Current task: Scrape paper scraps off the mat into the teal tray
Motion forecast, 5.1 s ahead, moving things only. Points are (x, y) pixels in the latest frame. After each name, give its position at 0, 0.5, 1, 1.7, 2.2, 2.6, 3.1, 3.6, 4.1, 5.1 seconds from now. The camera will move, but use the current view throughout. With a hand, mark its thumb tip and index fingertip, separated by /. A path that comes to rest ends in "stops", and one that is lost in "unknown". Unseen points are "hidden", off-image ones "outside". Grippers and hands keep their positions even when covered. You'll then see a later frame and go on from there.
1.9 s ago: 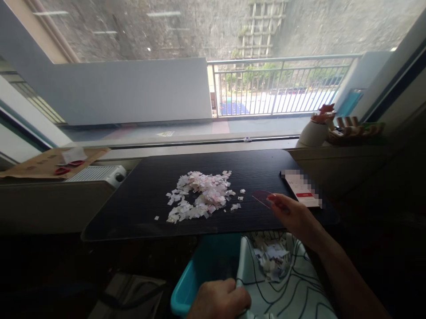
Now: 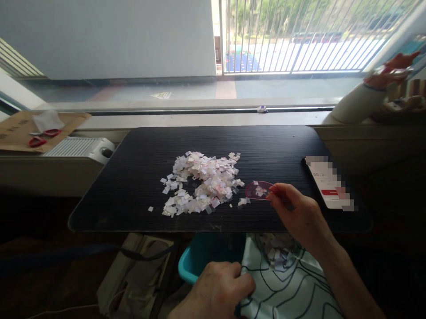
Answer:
pink transparent protractor: (260, 191) (262, 191) (264, 193) (278, 191) (276, 192) (268, 193) (267, 199) (272, 189) (255, 192) (248, 216)
left hand: outside/(242, 296) outside/(241, 299) outside/(241, 299) outside/(242, 302) outside/(242, 301) outside/(241, 299) outside/(243, 300) (255, 318)/(249, 290) outside/(242, 299) outside/(243, 303)
right hand: (274, 196)/(270, 190) (274, 197)/(269, 192) (278, 197)/(274, 193) (289, 197)/(287, 192) (285, 199)/(284, 193) (281, 200)/(279, 195) (278, 202)/(276, 197) (284, 194)/(282, 190) (268, 198)/(265, 194) (263, 216)/(260, 214)

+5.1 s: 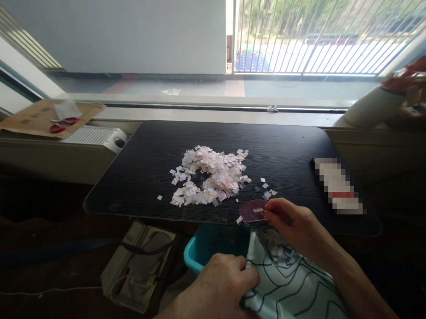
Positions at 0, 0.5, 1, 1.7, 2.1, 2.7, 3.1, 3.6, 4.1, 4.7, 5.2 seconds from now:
pink transparent protractor: (254, 211) (258, 198) (253, 204) (265, 202) (272, 203) (266, 193) (271, 195) (269, 195) (281, 195) (301, 213) (272, 209)
right hand: (270, 211)/(266, 210) (270, 204)/(268, 200) (267, 207)/(265, 205) (278, 206)/(276, 202) (281, 207)/(280, 203) (273, 193)/(272, 190) (277, 193)/(276, 191) (278, 194)/(275, 190) (298, 201)/(295, 193) (312, 214)/(311, 212) (289, 218)/(286, 214)

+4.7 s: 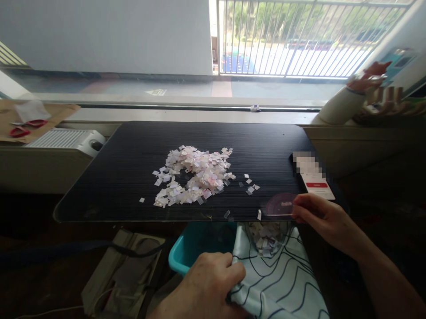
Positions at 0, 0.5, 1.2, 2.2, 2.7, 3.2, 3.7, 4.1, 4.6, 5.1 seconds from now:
pink transparent protractor: (281, 206) (254, 204) (241, 218) (271, 185) (267, 186) (275, 187) (261, 196) (265, 195) (256, 192) (260, 186)
teal plastic tray: (202, 245) (204, 245) (203, 245) (202, 245) (202, 244) (200, 245) (198, 249) (198, 257) (199, 257) (200, 254)
tray lined with striped mint cloth: (276, 269) (278, 269) (278, 270) (273, 271) (274, 270) (275, 269) (274, 270) (277, 281) (277, 279) (278, 277)
left hand: (241, 314)/(234, 292) (245, 313)/(235, 291) (247, 316)/(235, 291) (232, 301)/(229, 285) (239, 311)/(231, 284) (235, 302)/(231, 288) (237, 304)/(231, 295) (246, 317)/(235, 306) stops
right hand: (290, 205)/(289, 203) (269, 210)/(267, 207) (255, 216)/(254, 217) (279, 190)/(277, 189) (279, 191)/(275, 191) (286, 193)/(283, 192) (275, 198)/(272, 200) (277, 203)/(273, 204) (268, 193)/(266, 196) (272, 186)/(270, 187)

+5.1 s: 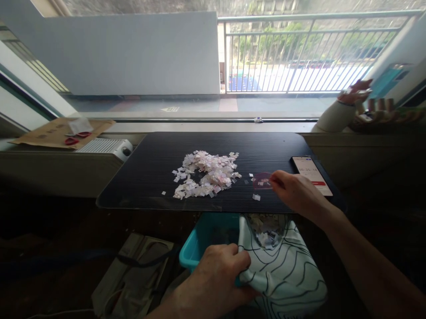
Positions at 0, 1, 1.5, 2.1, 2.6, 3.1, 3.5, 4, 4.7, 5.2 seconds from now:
pink transparent protractor: (263, 182) (270, 168) (270, 168) (270, 168) (270, 168) hidden hidden hidden (266, 166) (245, 162)
tray lined with striped mint cloth: (280, 259) (277, 262) (278, 259) (278, 262) (277, 260) (278, 260) (277, 260) (276, 257) (278, 260) (274, 251)
loose paper scraps: (257, 188) (252, 179) (252, 183) (251, 184) (250, 179) (253, 179) stops
left hand: (252, 294)/(241, 278) (249, 299)/(238, 283) (254, 298)/(240, 280) (250, 304)/(239, 286) (251, 301)/(239, 282) (250, 301)/(239, 281) (249, 302)/(239, 281) (247, 302)/(237, 281) (247, 307)/(240, 280) (249, 300)/(240, 283)
right hand: (274, 181)/(272, 183) (254, 189)/(256, 194) (254, 191)/(258, 196) (255, 184)/(254, 188) (253, 187)/(253, 190) (252, 177)/(247, 179) (249, 169)/(245, 171) (250, 174)/(249, 177) (273, 173)/(273, 168) (251, 165)/(247, 155)

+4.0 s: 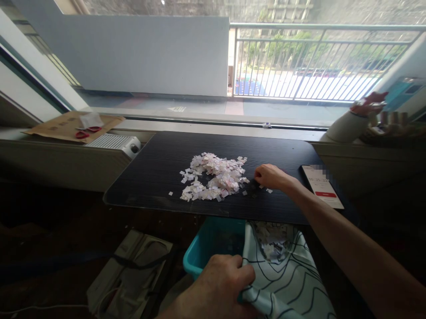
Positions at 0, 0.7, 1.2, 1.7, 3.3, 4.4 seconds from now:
pink transparent protractor: hidden (275, 172) (254, 167) (255, 170) (285, 208) (278, 185)
teal plastic tray: (216, 245) (217, 247) (216, 250) (216, 269) (206, 254) (211, 256)
tray lined with striped mint cloth: (284, 269) (286, 272) (281, 262) (286, 266) (274, 267) (280, 269)
loose paper scraps: (263, 188) (263, 186) (263, 186) (263, 186) (266, 196) (259, 185)
left hand: (253, 315)/(243, 291) outside/(246, 291) (255, 313)/(245, 293) outside/(253, 309) (245, 308)/(238, 298) (242, 315)/(243, 297)
right hand: (258, 179)/(257, 182) (281, 180)/(281, 175) (260, 171)/(255, 160) (257, 171)/(260, 165) (293, 209)/(292, 214) (284, 190)/(281, 191)

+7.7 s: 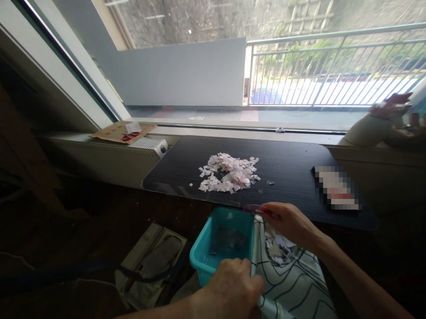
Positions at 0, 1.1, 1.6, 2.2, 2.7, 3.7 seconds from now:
pink transparent protractor: (253, 209) (280, 183) (288, 212) (287, 218) hidden hidden
teal plastic tray: (226, 242) (221, 239) (226, 245) (217, 248) (218, 248) (223, 250)
tray lined with striped mint cloth: (290, 268) (286, 262) (291, 267) (282, 274) (281, 273) (287, 273)
left hand: (254, 309)/(251, 292) (247, 298)/(244, 284) (249, 297)/(247, 295) (245, 302)/(244, 291) (242, 301)/(250, 284) (251, 303)/(254, 298)
right hand: (264, 209)/(260, 212) (289, 186)/(285, 187) (301, 218)/(295, 219) (293, 222)/(291, 221) (293, 237)/(290, 234) (287, 230)/(286, 238)

